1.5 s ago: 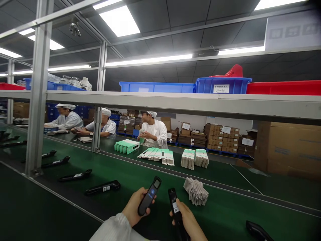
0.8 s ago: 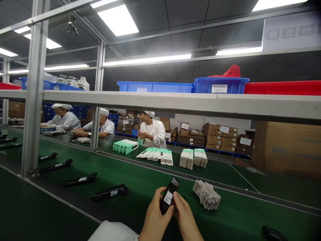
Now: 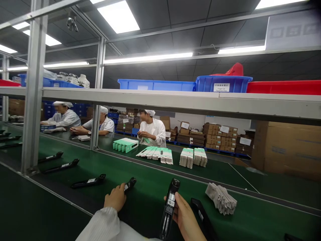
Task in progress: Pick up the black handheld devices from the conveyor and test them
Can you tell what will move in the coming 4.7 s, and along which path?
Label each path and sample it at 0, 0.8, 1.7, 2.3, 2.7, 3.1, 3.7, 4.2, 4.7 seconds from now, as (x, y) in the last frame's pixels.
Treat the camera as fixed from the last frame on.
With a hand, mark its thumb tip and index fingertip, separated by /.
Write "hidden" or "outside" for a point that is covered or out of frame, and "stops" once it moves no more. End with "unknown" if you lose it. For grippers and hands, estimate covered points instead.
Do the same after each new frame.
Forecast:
black handheld thermometer: (170, 206) (178, 205) (202, 218) stops
black handheld thermometer: (125, 187) (154, 198) (167, 207) (173, 211) (184, 213) (197, 216) (223, 221) stops
black handheld thermometer: (89, 181) (89, 181) (89, 181) (146, 192) (155, 201) (160, 187) (168, 194) (170, 207) (176, 206)
left hand: (123, 193)/(127, 185) (155, 185)/(162, 190) (138, 190)/(140, 174) (149, 189)/(151, 190) (156, 185)/(164, 190) (166, 193)/(163, 186) (173, 201)/(170, 187) (144, 180)/(149, 187) (156, 189)/(157, 195)
right hand: (177, 191)/(169, 193) (177, 207)/(178, 197) (175, 192)/(168, 193) (173, 195)/(170, 206) unknown

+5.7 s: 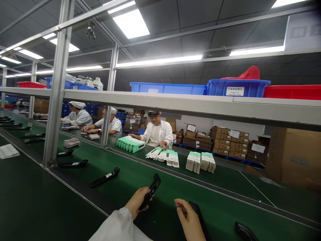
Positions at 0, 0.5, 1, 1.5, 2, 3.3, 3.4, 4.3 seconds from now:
black handheld thermometer: (150, 191) (167, 197) (181, 198) (180, 209) (181, 213) (202, 217) stops
black handheld thermometer: (105, 178) (105, 178) (105, 178) (128, 185) (151, 191) (181, 205) (182, 205) hidden
left hand: (151, 189)/(153, 192) (164, 188)/(170, 191) (182, 206)/(177, 189) (135, 183)/(133, 172) (147, 189)/(151, 189) (167, 189)/(169, 186) (159, 184)/(163, 186) (166, 194)/(167, 198)
right hand: (175, 207)/(173, 202) (178, 199)/(175, 200) (185, 192)/(176, 191) (185, 194)/(177, 193) (184, 195)/(177, 203) (183, 195)/(176, 194) (183, 196)/(176, 195) unknown

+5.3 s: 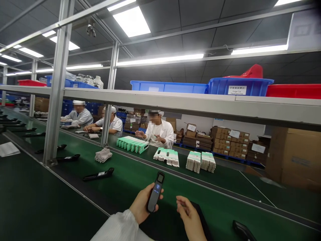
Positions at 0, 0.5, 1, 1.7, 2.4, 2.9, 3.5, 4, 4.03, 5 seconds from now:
black handheld thermometer: (155, 192) (169, 186) (183, 204) (184, 209) (185, 212) (190, 210) (196, 214) outside stops
black handheld thermometer: (98, 175) (98, 175) (98, 175) (98, 175) (98, 175) (134, 194) (161, 198) (177, 191) (178, 192) (189, 215)
left hand: (157, 182)/(160, 189) (170, 191)/(168, 185) (166, 188)/(168, 188) (158, 184)/(160, 191) (162, 190)/(164, 197) (143, 193)/(146, 181) (158, 185)/(162, 192) (175, 196)/(171, 188) (176, 197)/(171, 188) (159, 184)/(163, 191)
right hand: (176, 201)/(175, 199) (183, 194)/(176, 193) (184, 194)/(177, 193) (184, 195)/(176, 196) (187, 193)/(177, 198) (191, 192)/(179, 202) (190, 198)/(191, 204) (186, 195)/(184, 193) (186, 194)/(181, 194) (186, 194)/(175, 199)

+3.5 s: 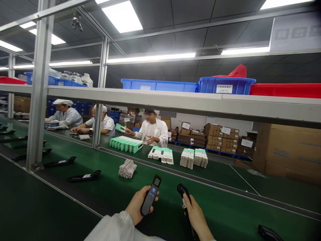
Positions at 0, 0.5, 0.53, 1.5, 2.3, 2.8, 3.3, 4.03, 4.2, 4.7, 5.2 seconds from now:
black handheld thermometer: (187, 208) (283, 237) (283, 237) (283, 237) (283, 237) (283, 237) (283, 237) (283, 237) (283, 237) (283, 237) hidden
black handheld thermometer: (150, 195) (164, 187) (165, 187) (173, 208) (174, 204) (224, 223) stops
black handheld thermometer: (84, 177) (84, 177) (84, 177) (84, 177) (84, 177) (122, 193) (150, 193) (172, 192) (173, 197) (171, 203) (175, 203)
left hand: (152, 184)/(156, 190) (168, 193)/(164, 186) (169, 194)/(164, 185) (153, 183)/(157, 189) (157, 192)/(159, 192) (119, 198)/(128, 190) (152, 180)/(157, 185) (174, 199)/(169, 183) (168, 190)/(167, 184) (149, 181)/(155, 187) (159, 192)/(161, 194)
right hand: (183, 193)/(183, 199) (179, 191)/(177, 189) (178, 190)/(174, 190) (178, 190)/(168, 196) (174, 203)/(172, 193) (169, 208)/(164, 202) (172, 195)/(171, 193) (176, 188)/(170, 187) (176, 190)/(171, 189) (177, 191)/(169, 194) (175, 209)/(175, 200)

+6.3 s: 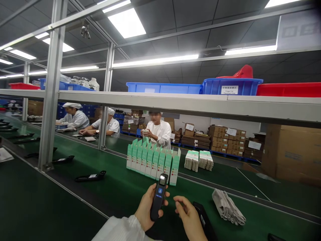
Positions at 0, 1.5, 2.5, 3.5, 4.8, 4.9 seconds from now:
black handheld thermometer: (159, 197) (182, 209) (186, 206) outside stops
black handheld thermometer: (90, 177) (90, 177) (90, 177) (153, 193) (191, 210) (198, 213)
left hand: (158, 183)/(166, 186) (162, 191)/(163, 196) (166, 198)/(166, 206) (154, 182)/(159, 187) (154, 186)/(159, 192) (155, 186)/(159, 193)
right hand: (175, 200)/(172, 200) (181, 194)/(173, 198) (184, 211)/(185, 204) (179, 197)/(179, 194) (182, 194)/(175, 193) (182, 194)/(174, 195)

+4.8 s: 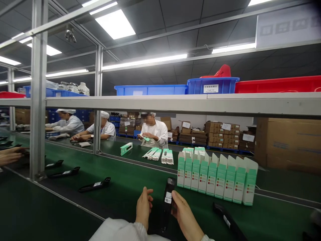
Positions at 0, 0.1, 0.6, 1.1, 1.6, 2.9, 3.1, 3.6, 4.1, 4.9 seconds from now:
black handheld thermometer: (168, 203) (171, 205) (177, 203) (182, 198) (204, 211) (204, 211) (204, 211) (204, 211) hidden hidden
black handheld thermometer: (94, 185) (94, 185) (94, 185) (94, 185) (94, 185) (94, 185) (133, 198) (146, 193) (150, 184) (164, 194)
left hand: (148, 185)/(154, 191) (149, 186)/(154, 192) (167, 200)/(168, 206) (167, 207)/(169, 211) (164, 206)/(167, 210) (148, 204)/(153, 190) (134, 207)/(141, 195) (158, 185)/(168, 193) (164, 192)/(167, 193) (157, 187)/(164, 195)
right hand: (174, 190)/(168, 191) (174, 191)/(167, 193) (174, 206)/(175, 201) (177, 200)/(177, 189) (172, 196)/(168, 193) (171, 211)/(167, 216) (170, 213)/(166, 218) (175, 196)/(173, 199) unknown

